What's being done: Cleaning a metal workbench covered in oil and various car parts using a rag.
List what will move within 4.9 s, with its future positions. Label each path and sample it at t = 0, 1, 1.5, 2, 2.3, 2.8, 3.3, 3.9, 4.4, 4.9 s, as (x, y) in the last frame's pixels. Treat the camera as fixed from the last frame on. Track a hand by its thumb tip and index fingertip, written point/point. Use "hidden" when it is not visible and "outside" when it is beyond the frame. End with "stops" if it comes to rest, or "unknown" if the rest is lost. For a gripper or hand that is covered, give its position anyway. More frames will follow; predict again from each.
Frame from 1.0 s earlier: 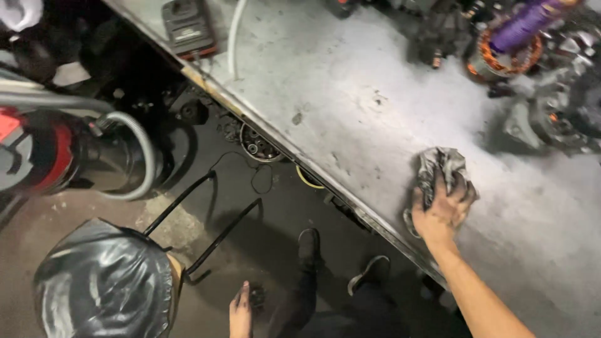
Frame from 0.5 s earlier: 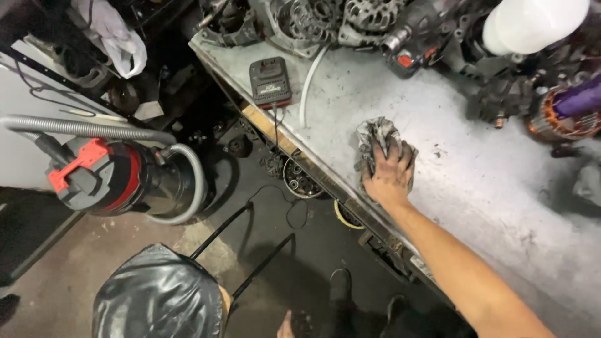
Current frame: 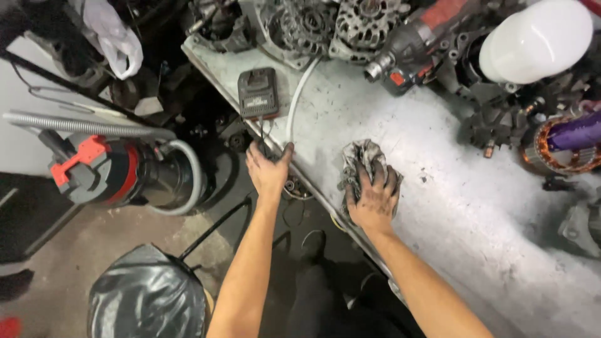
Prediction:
dirty grey rag: (368, 172) (355, 151) (303, 144) (401, 243) (417, 264) outside outside outside outside outside
left hand: (293, 147)/(256, 143) (262, 155)/(234, 138) (269, 157)/(257, 148) (328, 203)/(326, 193) (371, 255)/(375, 245) (410, 299)/(411, 288) outside outside outside outside
right hand: (349, 186)/(359, 167) (339, 165)/(351, 142) (293, 166)/(297, 144) (370, 247)/(385, 232) (383, 258)/(400, 240) outside outside outside outside outside

